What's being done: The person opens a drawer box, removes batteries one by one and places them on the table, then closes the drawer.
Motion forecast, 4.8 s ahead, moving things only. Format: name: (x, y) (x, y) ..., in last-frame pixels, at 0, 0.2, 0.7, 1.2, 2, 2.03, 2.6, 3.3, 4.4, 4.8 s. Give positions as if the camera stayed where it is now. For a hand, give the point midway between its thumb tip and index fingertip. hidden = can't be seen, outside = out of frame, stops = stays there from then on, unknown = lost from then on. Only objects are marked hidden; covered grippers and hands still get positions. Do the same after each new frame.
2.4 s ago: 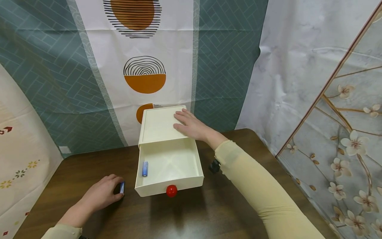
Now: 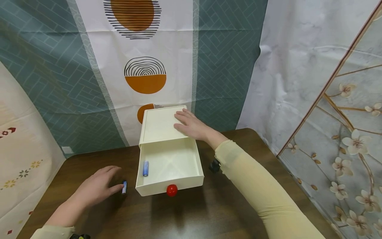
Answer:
left hand: (120, 179) (120, 173) (123, 163) (126, 159) (143, 159) (144, 159) (147, 164) (148, 168) (147, 171) (144, 170)

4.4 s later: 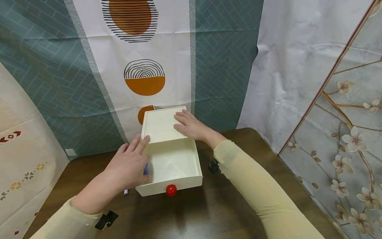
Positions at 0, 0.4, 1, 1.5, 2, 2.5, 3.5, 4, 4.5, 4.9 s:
blue battery: (146, 169) (146, 170) (146, 172) (146, 172) (146, 172) (147, 168) (146, 158) (141, 155) (133, 154) (127, 154)
left hand: (147, 171) (144, 170) (143, 171) (143, 170) (144, 169) (145, 167) (144, 159) (138, 155) (130, 153) (124, 154)

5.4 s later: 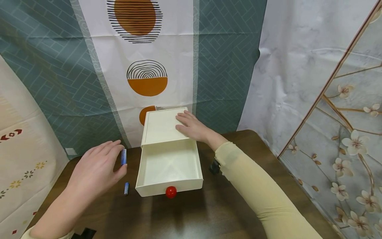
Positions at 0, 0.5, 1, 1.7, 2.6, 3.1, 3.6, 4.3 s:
blue battery: (124, 157) (120, 162) (118, 168) (115, 175) (116, 183) (116, 186) (118, 188) (120, 187)
left hand: (120, 157) (116, 162) (113, 170) (111, 176) (112, 184) (112, 188) (114, 190) (117, 187)

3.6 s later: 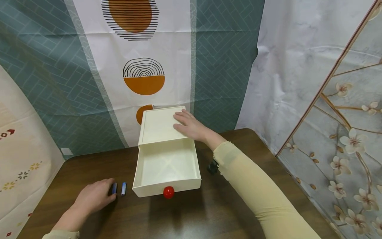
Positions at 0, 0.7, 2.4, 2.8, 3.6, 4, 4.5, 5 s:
left hand: (111, 190) (114, 187) (114, 188) (113, 186) (118, 175) (120, 175) (125, 179) (144, 186)

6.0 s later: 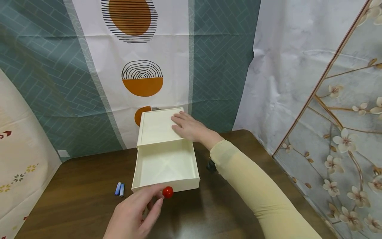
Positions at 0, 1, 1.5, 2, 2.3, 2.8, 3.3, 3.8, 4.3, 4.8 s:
cream drawer with red knob: (167, 170) (167, 170) (169, 167) (168, 163) (167, 160) (166, 156) (166, 152) (165, 150) stops
left hand: (163, 196) (171, 198) (173, 193) (170, 183) (169, 176) (168, 167) (167, 158) (166, 154) stops

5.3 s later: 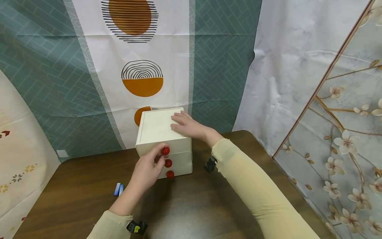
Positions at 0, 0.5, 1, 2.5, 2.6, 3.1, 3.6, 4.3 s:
left hand: (165, 152) (166, 153) (166, 164) (168, 165) (169, 164) (169, 164) (168, 166) (170, 172)

